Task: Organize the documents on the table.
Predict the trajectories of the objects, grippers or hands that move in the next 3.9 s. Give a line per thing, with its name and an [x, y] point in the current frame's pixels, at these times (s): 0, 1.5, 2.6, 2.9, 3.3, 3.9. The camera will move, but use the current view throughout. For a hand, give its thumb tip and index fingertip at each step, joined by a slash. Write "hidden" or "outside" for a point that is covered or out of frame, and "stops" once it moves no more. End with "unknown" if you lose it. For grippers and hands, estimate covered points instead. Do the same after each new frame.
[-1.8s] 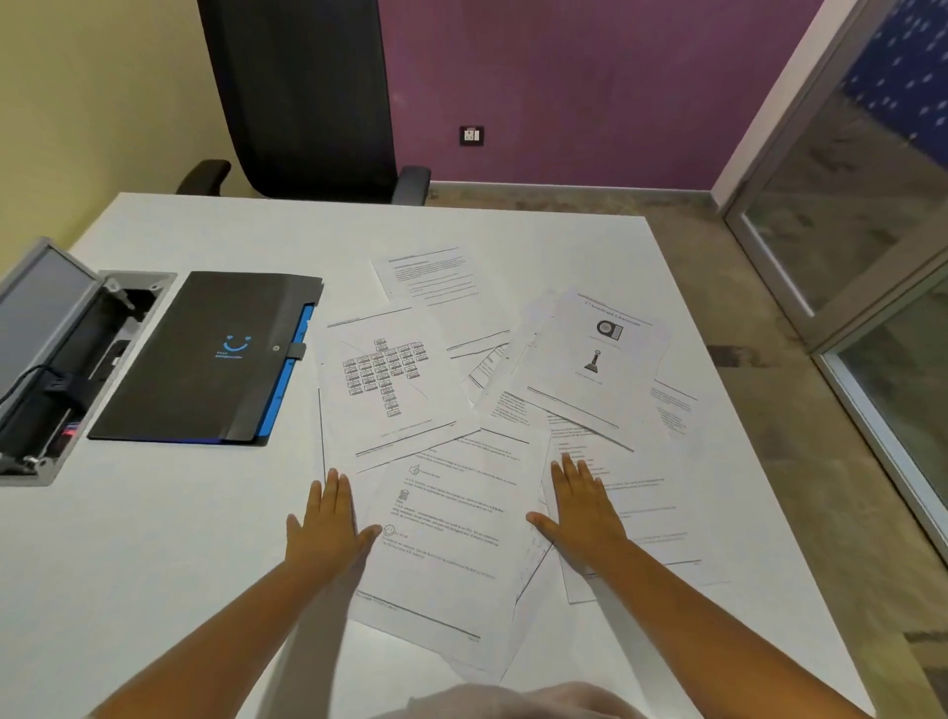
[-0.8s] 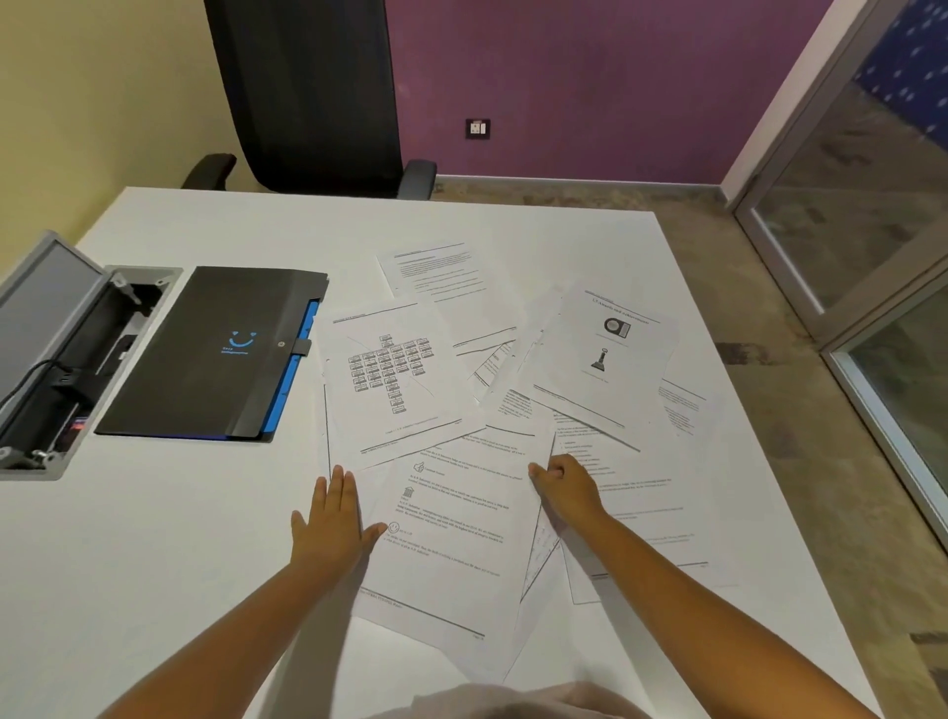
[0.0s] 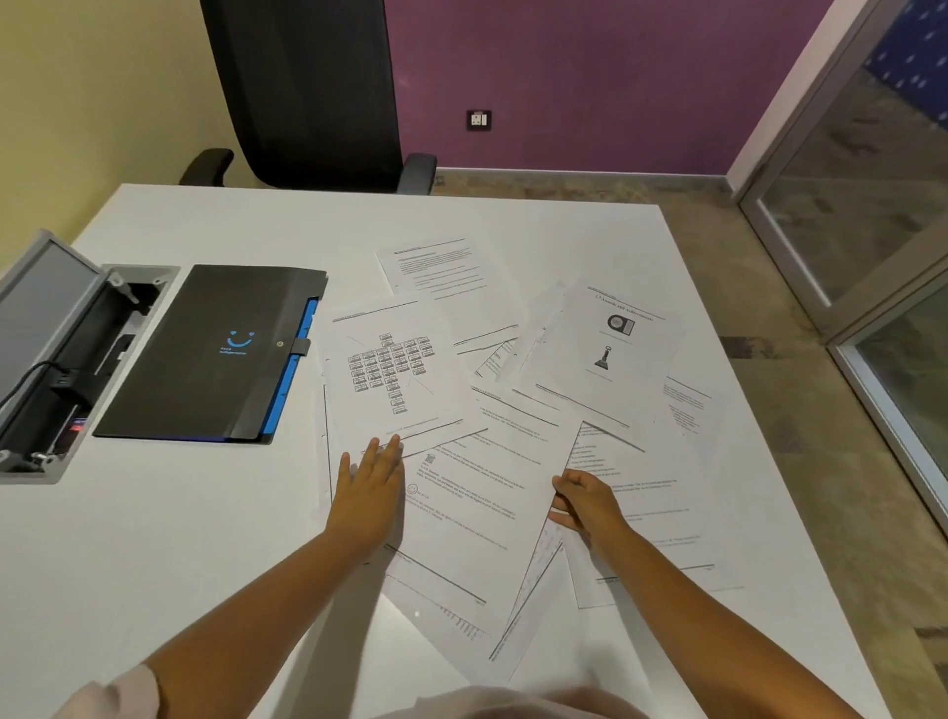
sheet with organization chart: [396, 378] [492, 348] [470, 396] [387, 459] [368, 491] [351, 493]
bordered chapter title sheet: hidden [404, 531] [404, 531] [404, 531] [404, 531] [432, 433]
left hand: [381, 488]/[399, 445] [441, 354]/[433, 327] [402, 411]/[395, 404] [334, 464]/[324, 464] [308, 515]/[302, 517] [292, 519]/[285, 517]
right hand: [552, 482]/[551, 477] [571, 384]/[562, 368] [531, 428]/[531, 408] [522, 476]/[518, 478] [496, 513]/[493, 521] [530, 473]/[511, 468]

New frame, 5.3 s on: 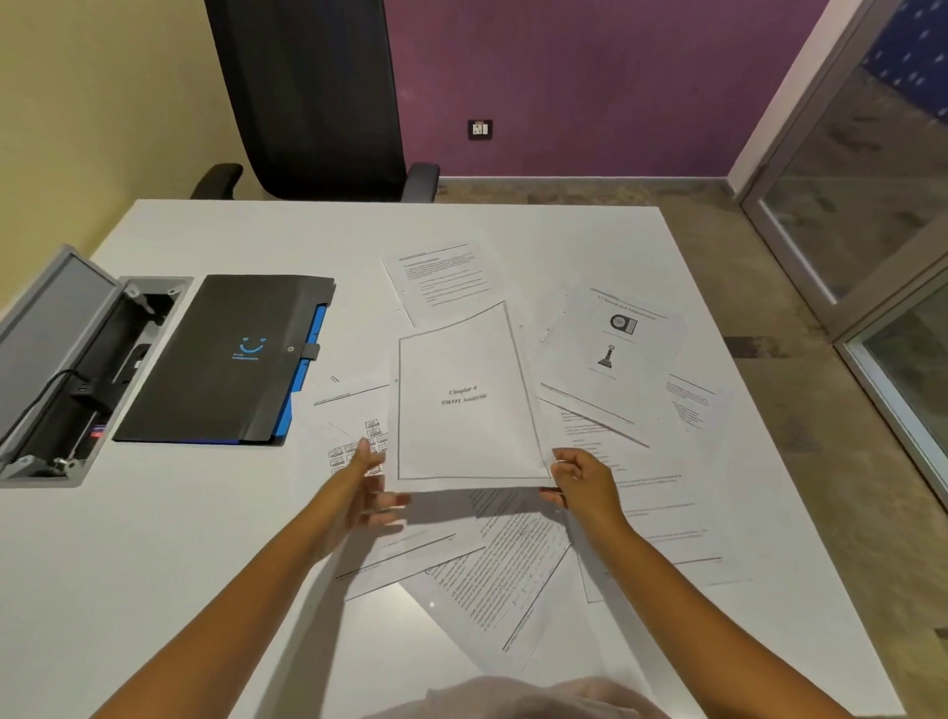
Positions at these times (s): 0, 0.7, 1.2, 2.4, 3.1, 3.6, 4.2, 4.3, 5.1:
sheet with organization chart: [355, 474] [355, 474] [355, 474] [355, 474] [355, 474] [355, 474] [350, 404] [349, 393] [342, 300]
bordered chapter title sheet: [464, 400] [440, 443] [442, 436] [375, 375] hidden hidden hidden hidden hidden
sheet with award pictures: [610, 357] [610, 357] [607, 352] [471, 406] [491, 418] [424, 430] [391, 462] [392, 460] [435, 374]
left hand: [368, 441]/[394, 456] [397, 486]/[396, 485] [392, 490]/[393, 487] [399, 460]/[394, 446] [428, 454]/[427, 430] [359, 477]/[347, 470] [322, 508]/[314, 519] [334, 507]/[330, 513] [344, 425]/[347, 409]
right hand: [555, 466]/[548, 453] [607, 478]/[595, 430] [595, 446]/[584, 404] [534, 448]/[564, 419] [533, 460]/[546, 435] [506, 475]/[507, 438] [479, 510]/[468, 469] [476, 510]/[470, 468] [484, 416]/[504, 380]

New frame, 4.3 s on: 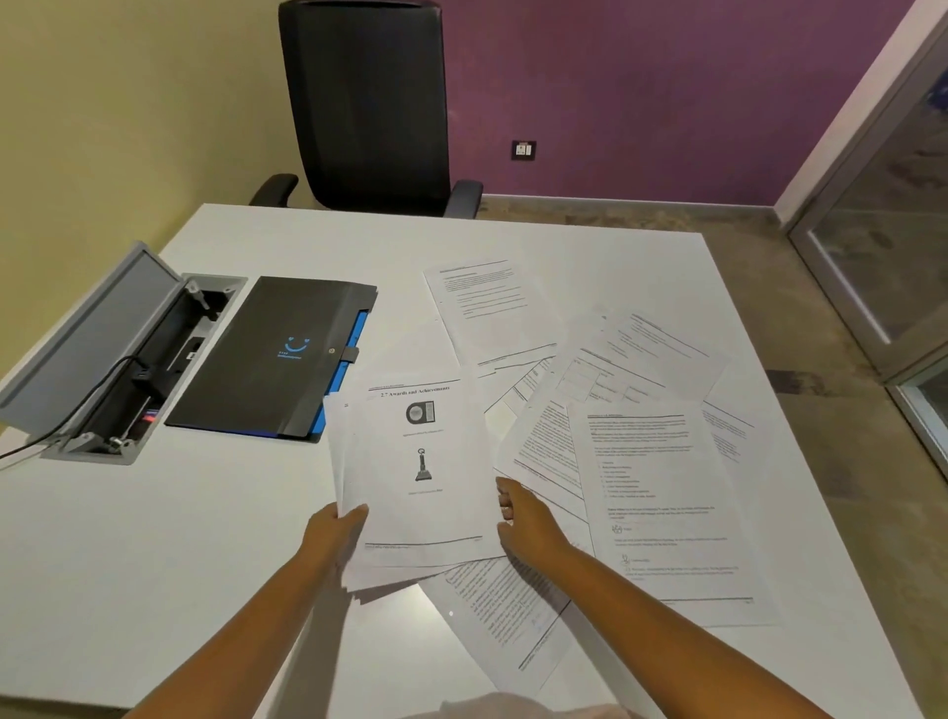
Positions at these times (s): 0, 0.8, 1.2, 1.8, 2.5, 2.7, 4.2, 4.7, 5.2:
sheet with organization chart: [385, 386] [395, 306] hidden hidden hidden hidden hidden hidden hidden
sheet with award pictures: [422, 465] [476, 388] [506, 368] [490, 425] [417, 459] [388, 495] [403, 535] [375, 582] [375, 582]
sheet with dense paragraphs: [501, 605] [501, 605] [501, 605] [501, 605] [501, 605] [505, 530] [527, 416] [540, 414] [450, 395]
left hand: [363, 506]/[358, 512] [381, 426]/[384, 412] [395, 415]/[406, 391] [436, 427]/[430, 397] [340, 482]/[333, 485] [308, 530]/[300, 530] [327, 540]/[316, 544] [283, 538]/[273, 537] [365, 405]/[417, 412]
right hand: [500, 523]/[497, 480] [516, 429]/[537, 395] [529, 394]/[542, 376] [531, 430]/[534, 409] [524, 479]/[529, 450] [522, 579]/[535, 502] [548, 448]/[553, 418] [554, 448]/[554, 419] [507, 471]/[488, 430]

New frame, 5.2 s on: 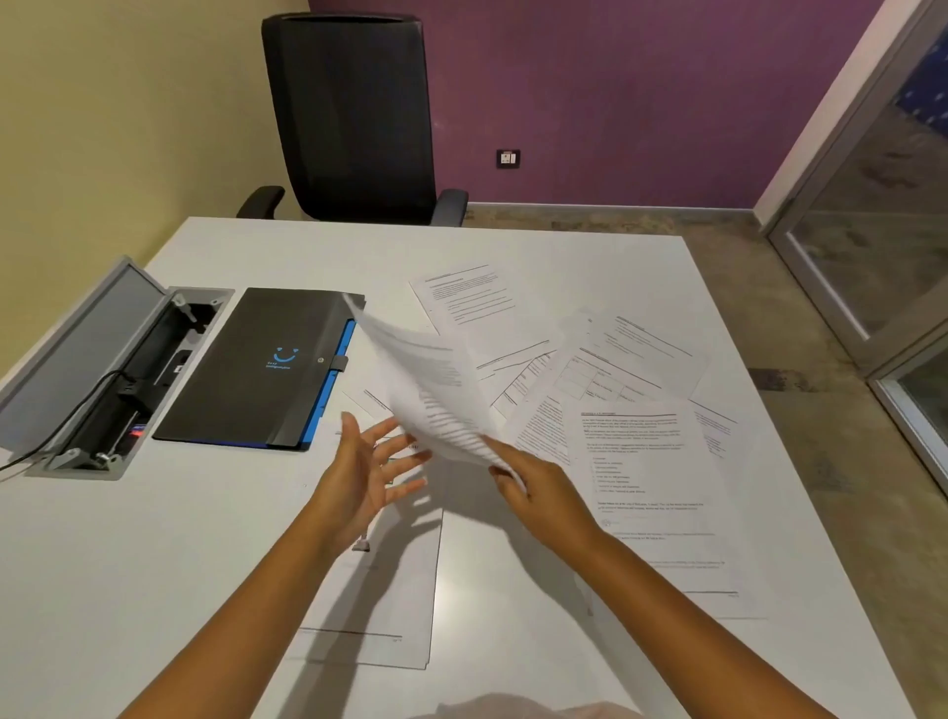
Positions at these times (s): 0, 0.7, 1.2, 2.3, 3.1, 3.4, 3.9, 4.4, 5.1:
sheet with award pictures: [373, 571] [373, 571] [373, 571] [373, 571] [373, 571] [373, 571] [373, 571] [373, 571] [333, 522]
sheet with dense paragraphs: [430, 393] [445, 508] [455, 507] [460, 501] [404, 511] [397, 464] [505, 281] hidden hidden
sheet with bullet list: [655, 500] [655, 500] [655, 500] [632, 496] [498, 501] [482, 501] [518, 415] [520, 451] [439, 502]
left hand: [354, 411]/[406, 417] [387, 520]/[380, 530] [397, 520]/[398, 519] [396, 498]/[394, 499] [401, 495]/[410, 508] [413, 498]/[409, 484] [430, 420]/[434, 401] [460, 462]/[456, 446] [306, 540]/[275, 559]
right hand: [496, 472]/[476, 433] [537, 567]/[569, 483] [589, 548]/[618, 505] [714, 513]/[716, 507] [577, 503]/[566, 495] [570, 498]/[554, 490] [571, 441]/[577, 425] [570, 473]/[577, 474] [509, 532]/[508, 518]

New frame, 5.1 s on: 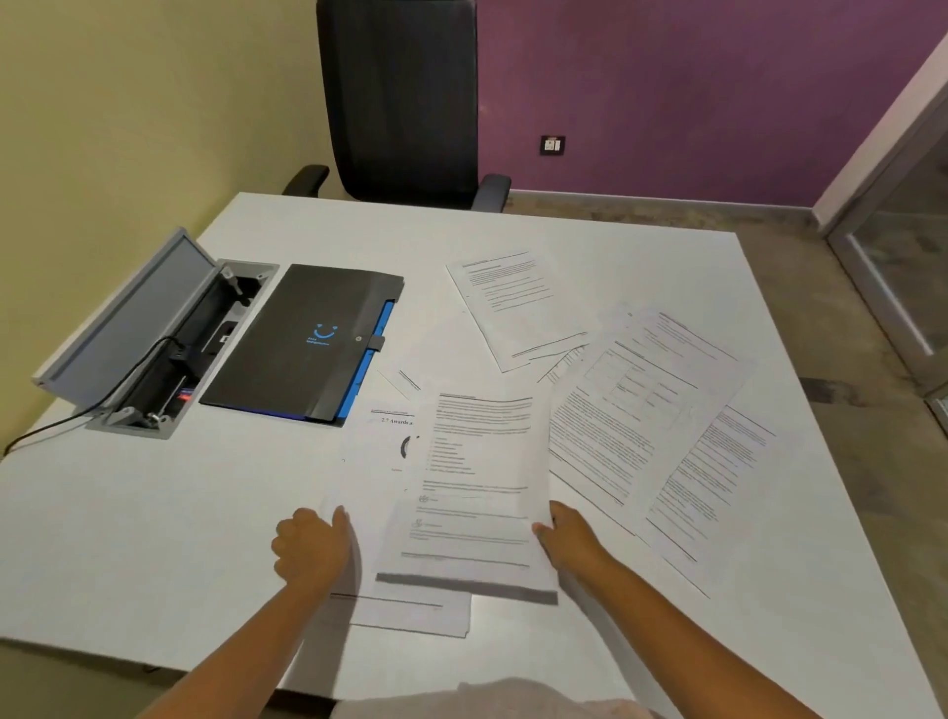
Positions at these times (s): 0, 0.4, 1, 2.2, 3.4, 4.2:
sheet with award pictures: [370, 497] [383, 471] [381, 431] hidden hidden hidden
sheet with bullet list: [474, 486] [463, 494] [485, 455] [481, 440] [419, 460] [412, 456]
text sheet with a table: [622, 420] [622, 420] [622, 420] [622, 420] [622, 420] [648, 400]
left hand: [338, 512]/[308, 527] [385, 501]/[372, 514] [394, 479]/[391, 465] [424, 469]/[427, 456] [354, 482]/[334, 474] [388, 463]/[394, 455]
right hand: [536, 522]/[535, 509] [520, 541]/[520, 526] [515, 498]/[517, 478] [537, 492]/[533, 493] [661, 510]/[658, 493] [633, 490]/[630, 491]

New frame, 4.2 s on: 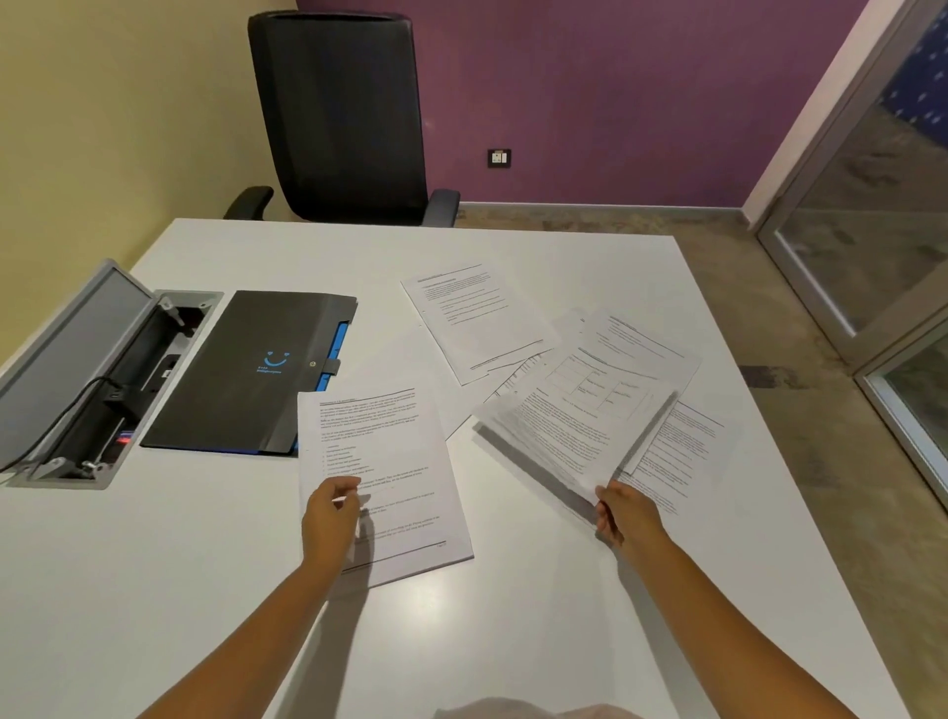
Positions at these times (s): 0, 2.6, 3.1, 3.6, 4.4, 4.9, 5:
text sheet with a table: [581, 420] [499, 483] [527, 403] [563, 303] hidden hidden hidden
sheet with short paragraphs: [675, 463] [644, 445] [506, 491] [542, 437] [499, 449] [402, 476] [401, 476]
left hand: [350, 491]/[355, 482] [425, 532]/[429, 544] [440, 548]/[454, 522] [436, 505]/[454, 485] [431, 488]/[428, 470] [338, 510]/[329, 511] [336, 527]/[309, 520]
right hand: [596, 493]/[593, 494] [675, 530]/[688, 520] [576, 526]/[577, 510] [596, 474]/[590, 448] [576, 490]/[570, 469] [475, 490]/[481, 460] [479, 502]/[479, 470]

